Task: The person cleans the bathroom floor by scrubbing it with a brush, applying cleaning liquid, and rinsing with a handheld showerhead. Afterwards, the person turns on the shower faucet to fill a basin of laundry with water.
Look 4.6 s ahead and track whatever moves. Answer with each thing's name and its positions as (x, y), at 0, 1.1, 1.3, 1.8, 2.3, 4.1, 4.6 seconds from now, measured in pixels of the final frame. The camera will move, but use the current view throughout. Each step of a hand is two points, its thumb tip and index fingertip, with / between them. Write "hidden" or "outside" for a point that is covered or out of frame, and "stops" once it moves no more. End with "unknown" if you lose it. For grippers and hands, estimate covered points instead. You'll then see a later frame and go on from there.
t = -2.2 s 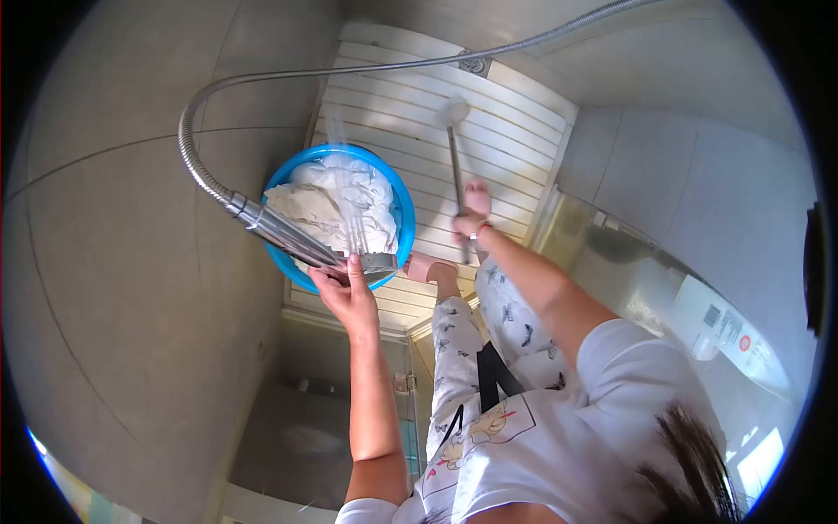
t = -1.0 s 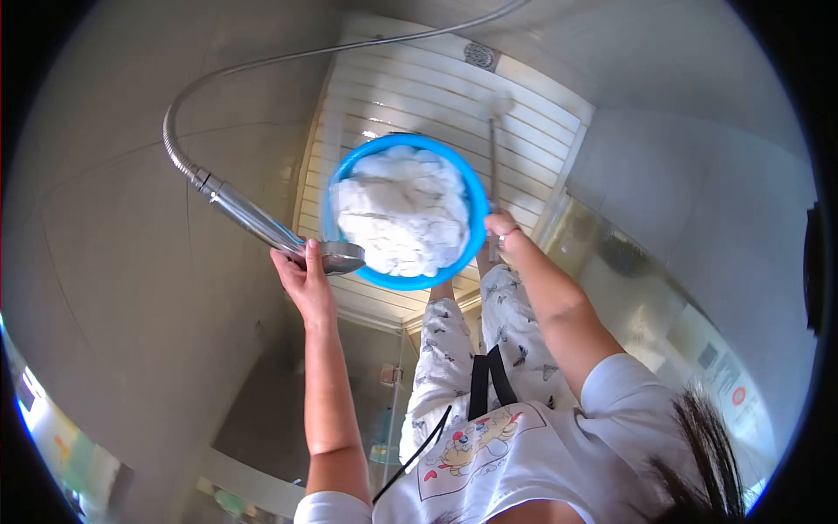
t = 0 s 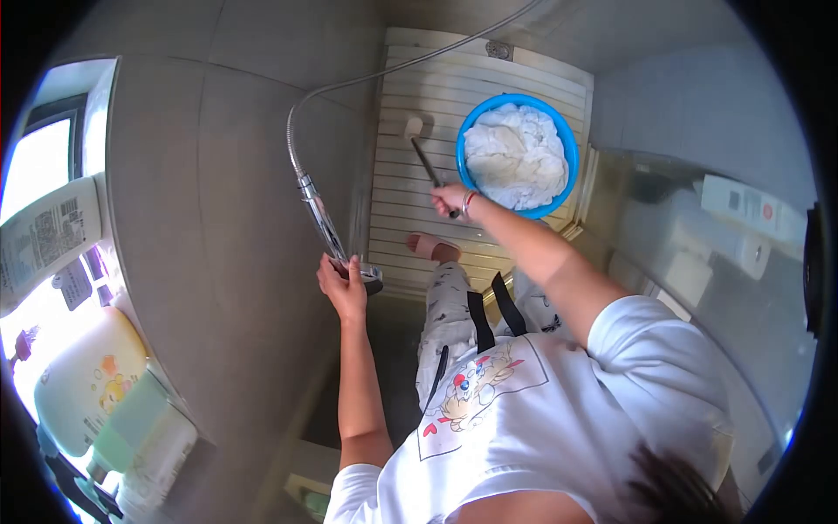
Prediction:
chrome handheld showerhead with hose: (339, 252) (315, 172) (320, 170) (325, 165) (322, 156) (325, 180) (323, 180)
long-handled scrub brush: (427, 165) (377, 180) (379, 192) (391, 74) (380, 98) (406, 146) (387, 86)
left hand: (354, 259)/(330, 254) (331, 177)/(319, 178) (336, 176)/(324, 176) (341, 171)/(330, 170) (337, 160)/(324, 159) (342, 183)/(328, 184) (338, 183)/(324, 183)
right hand: (430, 190)/(434, 198) (375, 220)/(382, 218) (380, 238)/(386, 243) (381, 118)/(389, 119) (370, 141)/(374, 145) (421, 195)/(426, 188) (387, 135)/(391, 132)

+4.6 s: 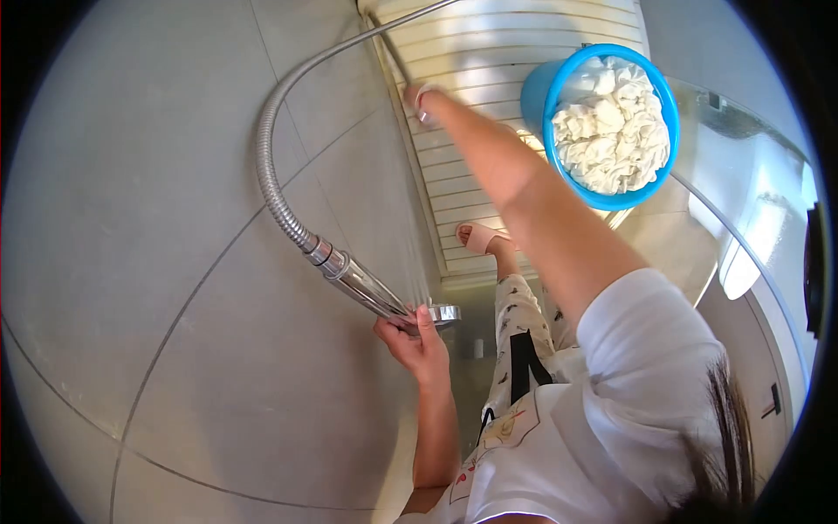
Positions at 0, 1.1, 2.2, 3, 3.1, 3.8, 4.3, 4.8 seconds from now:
chrome handheld showerhead with hose: (393, 307) (388, 298) (398, 300) (420, 344) (421, 350) (429, 370) (448, 330) (453, 337)
long-handled scrub brush: (394, 55) (446, 200) (463, 13) (493, 65) (481, 42) (462, 240) (484, 142) (433, 174)
left hand: (419, 310)/(392, 304) (418, 302)/(392, 298) (431, 307)/(404, 302) (442, 351)/(413, 347) (440, 353)/(412, 349) (439, 360)/(419, 360) (463, 338)/(442, 339) (468, 338)/(449, 344)
right hand: (422, 125)/(425, 117) (474, 255)/(479, 255) (510, 52)/(513, 46) (555, 88)/(557, 84) (537, 67)/(542, 65) (488, 235)/(488, 227) (535, 166)/(531, 149) (455, 157)/(456, 152)

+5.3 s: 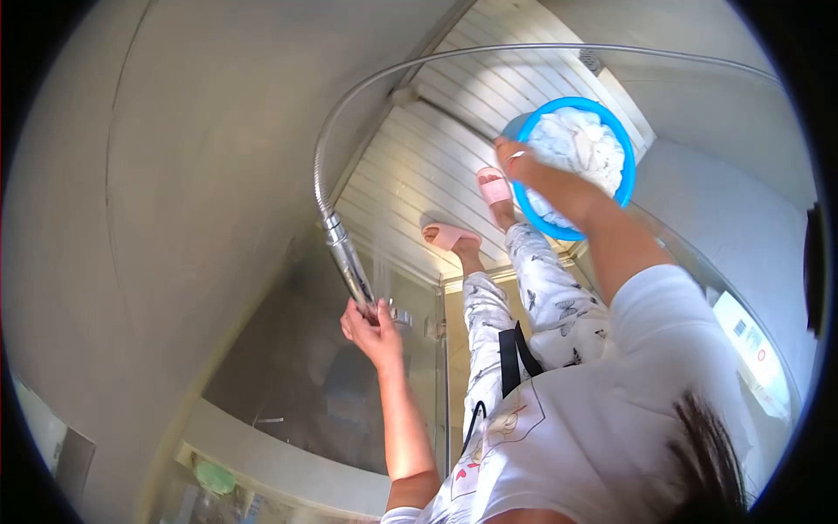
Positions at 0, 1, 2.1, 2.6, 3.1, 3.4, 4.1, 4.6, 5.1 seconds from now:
chrome handheld showerhead with hose: (364, 291) (447, 334) (566, 373) (556, 366) (484, 365) (421, 500) (438, 474) (375, 499) (336, 505)
long-handled scrub brush: (456, 119) (639, 161) (662, 206) (678, 203) (672, 204) (672, 204) hidden hidden hidden
left hand: (382, 302)/(355, 299) (473, 342)/(453, 334) (580, 368)/(562, 364) (568, 364)/(553, 361) (498, 373)/(474, 370) (430, 496)/(417, 502) outside (340, 498)/(338, 493) (363, 510)/(371, 504)
right hand: (501, 149)/(500, 148) (659, 207)/(659, 202) (697, 231)/(695, 225) (707, 236)/(711, 225) (703, 236)/(707, 215) (620, 387)/(626, 394) (500, 467)/(493, 468) (457, 500)/(462, 499) (382, 519)/(381, 487)

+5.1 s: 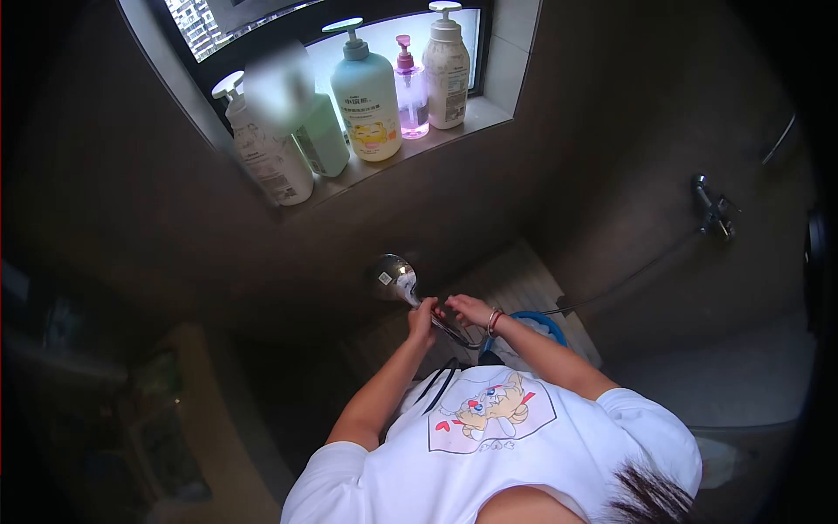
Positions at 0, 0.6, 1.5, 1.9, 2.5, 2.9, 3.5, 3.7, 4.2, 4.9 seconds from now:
chrome handheld showerhead with hose: (410, 292) (405, 300) (441, 257) (465, 244) (357, 275) (338, 288) (347, 294) (350, 294) (352, 292) (354, 255)
left hand: (435, 297)/(436, 303) (424, 313)/(421, 318) (461, 277)/(456, 275) (485, 262)/(480, 259) (394, 270)/(391, 282) (374, 284)/(370, 296) (378, 293)/(373, 299) (381, 293)/(376, 299) (379, 293)/(376, 301) (387, 264)/(383, 265)
right hand: (452, 297)/(450, 301) (435, 260)/(429, 257) (457, 188)/(446, 186) (506, 213)/(500, 203) (481, 276)/(474, 269) (459, 261)/(452, 254) (283, 190)/(302, 155) (305, 177)/(322, 140) (318, 162)/(339, 133) (341, 173)/(341, 148)

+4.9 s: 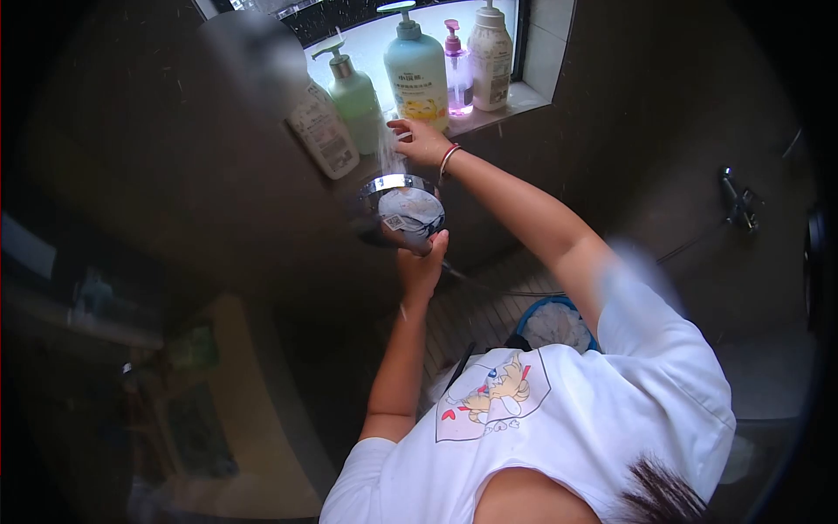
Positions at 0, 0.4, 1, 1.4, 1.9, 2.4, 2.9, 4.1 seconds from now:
chrome handheld showerhead with hose: (410, 225) (450, 233) (445, 236) (442, 267) (475, 283) (413, 325) (400, 339) (393, 351)
blue and yellow pump bottle: (418, 79) (418, 79) (403, 90) (475, 111) (593, 267) (551, 259) (525, 288) (568, 230)
left hand: (443, 234)/(439, 236) (473, 250)/(465, 241) (467, 245)/(458, 236) (461, 277)/(446, 260) (476, 300)/(472, 301) (427, 329)/(425, 332) (410, 340)/(410, 344) (406, 342)/(406, 348)
right hand: (394, 148)/(393, 123) (445, 97)/(459, 80) (387, 35)/(386, 10) (511, 61)/(514, 44) (594, 262)/(598, 251) (559, 262)/(560, 263) (527, 286)/(529, 288) (577, 240)/(578, 230)

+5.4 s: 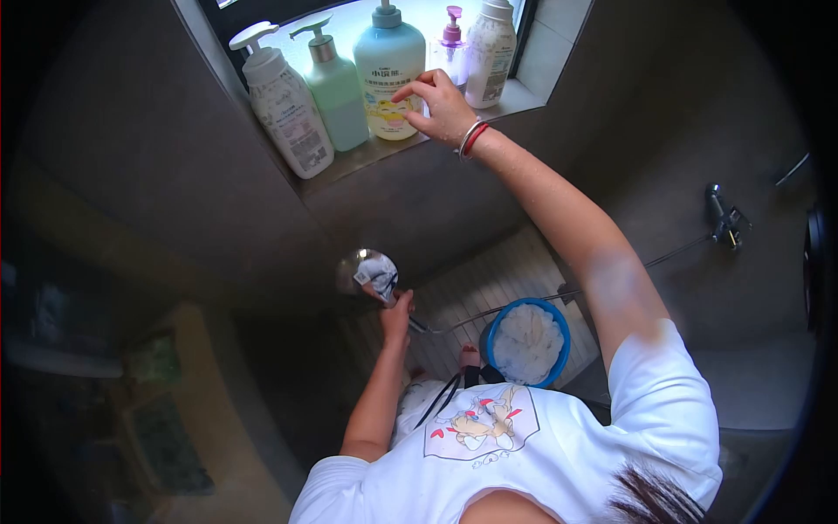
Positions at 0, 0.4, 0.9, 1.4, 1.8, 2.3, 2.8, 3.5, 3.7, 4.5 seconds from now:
chrome handheld showerhead with hose: (380, 287) (408, 289) (401, 303) (533, 330) (519, 338) (493, 340) (433, 362) (385, 376) (397, 370) (474, 303)
long-handled scrub brush: hidden hidden hidden (608, 394) (602, 394) (588, 391) (572, 402) (460, 370) (433, 348) (528, 261)
left hand: (409, 291)/(404, 297) (455, 294)/(441, 306) (450, 307)/(392, 282) (541, 344)/(534, 322) (525, 350)/(521, 348) (499, 351)/(498, 352) (444, 355)/(443, 362) (385, 358)/(388, 368) (393, 355)/(397, 366) (464, 289)/(469, 299)
right hand: (406, 115)/(401, 100) (513, 312)/(511, 301) (570, 404)/(569, 401) (617, 401)/(616, 397) (604, 410)/(602, 408) (602, 403)/(601, 403) (584, 424)/(584, 421) (481, 390)/(480, 382) (447, 373)/(446, 369) (552, 277)/(554, 277)

